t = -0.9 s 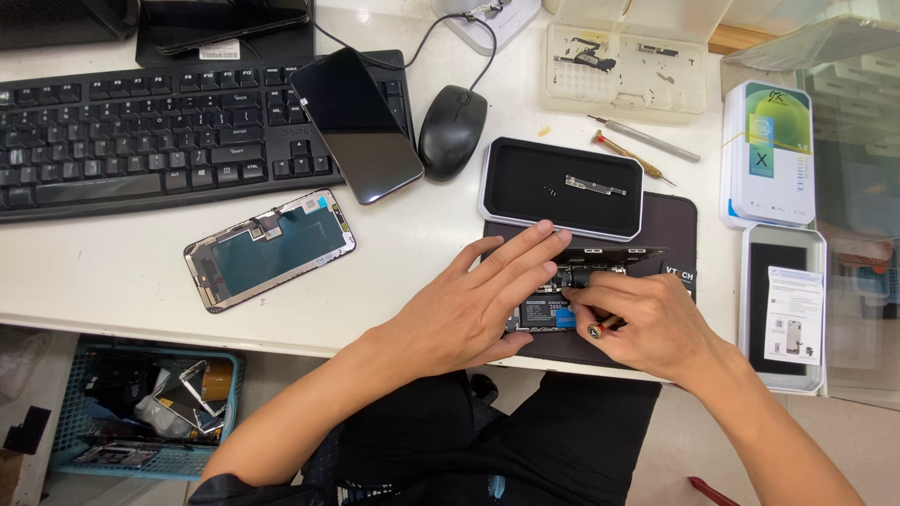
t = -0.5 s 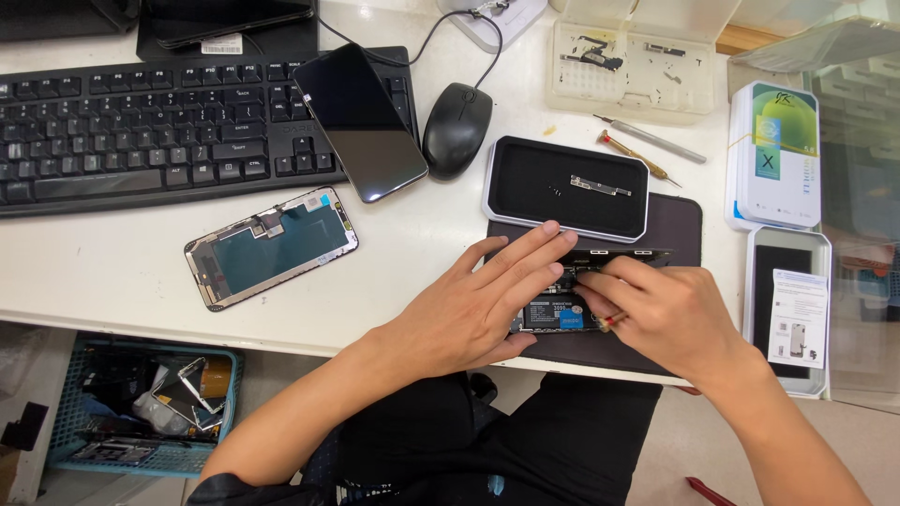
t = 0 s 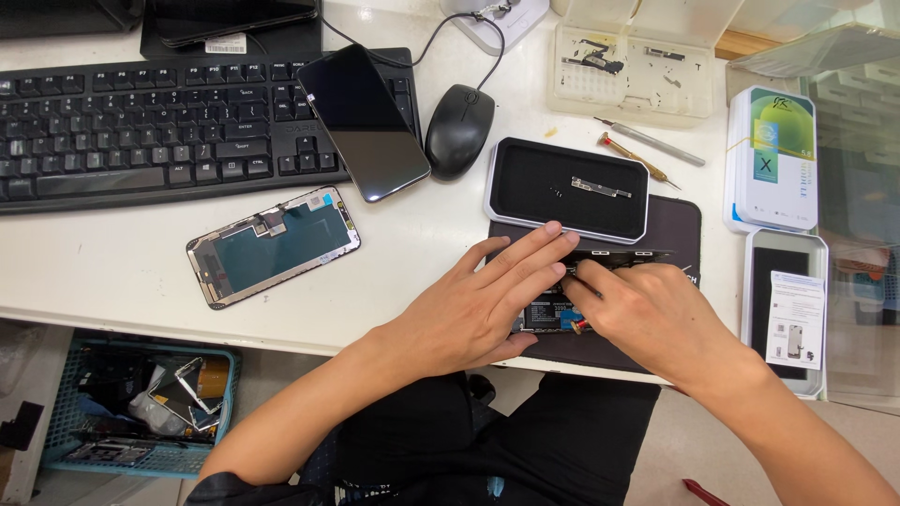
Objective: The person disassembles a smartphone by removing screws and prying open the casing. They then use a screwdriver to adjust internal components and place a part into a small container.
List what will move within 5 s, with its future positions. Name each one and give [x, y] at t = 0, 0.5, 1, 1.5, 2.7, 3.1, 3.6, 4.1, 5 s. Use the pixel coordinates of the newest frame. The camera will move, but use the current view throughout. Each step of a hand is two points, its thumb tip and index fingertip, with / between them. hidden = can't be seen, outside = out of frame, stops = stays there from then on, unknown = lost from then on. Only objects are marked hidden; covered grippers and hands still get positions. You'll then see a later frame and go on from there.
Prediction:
small gold and red screwdriver: [584, 326] [564, 333] [559, 340] [596, 342] [636, 328] [625, 332] [619, 327] [624, 322] [579, 316]
right hand: [595, 309]/[585, 287] [586, 307]/[586, 288] [594, 313]/[597, 311] [576, 309]/[578, 292] [591, 320]/[559, 293] [588, 323]/[556, 297] [590, 318]/[553, 293] [589, 313]/[560, 299] [576, 300]/[558, 278]

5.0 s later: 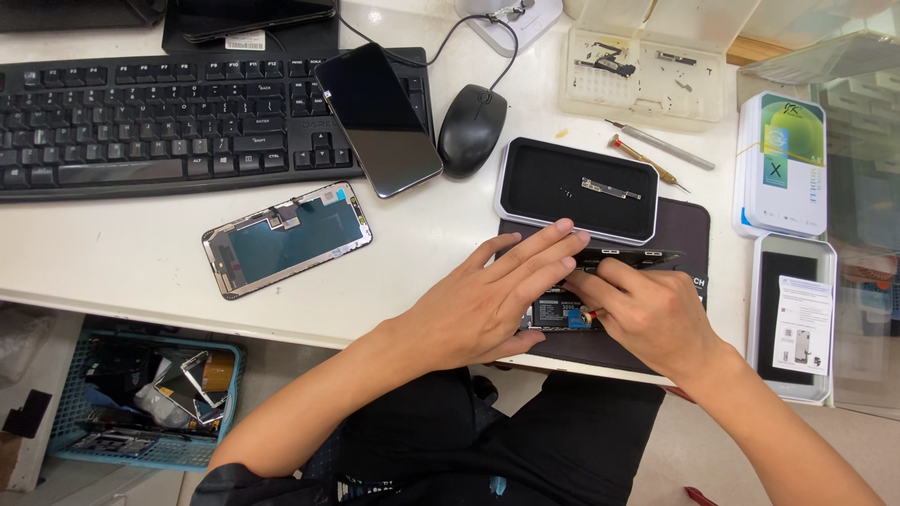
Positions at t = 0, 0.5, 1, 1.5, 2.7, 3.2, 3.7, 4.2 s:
phone display panel with black metal backing: [607, 259] [608, 255] [607, 261] [602, 263] [602, 265] [609, 260] [748, 232] [672, 330]
open phone body with exposed battery: [568, 305] [568, 305] [568, 305] [568, 305] [568, 305] [568, 305] [583, 307] [514, 339]
small gold and red screwdriver: [592, 315] [585, 311] [577, 336] [699, 305] [696, 273] [725, 276] [897, 291] [776, 365]
left hand: [540, 344]/[573, 256] [541, 343]/[573, 258] [539, 347]/[572, 261] [540, 345]/[576, 264] [539, 347]/[532, 230] [535, 349]/[521, 223] [555, 358]/[576, 267] [468, 369]/[491, 314]
right hand: [589, 300]/[571, 277] [595, 294]/[575, 279] [595, 308]/[579, 287] [640, 287]/[647, 245] [652, 262]/[648, 242] [674, 257]/[673, 239] [809, 260]/[807, 249] [718, 355]/[710, 338]

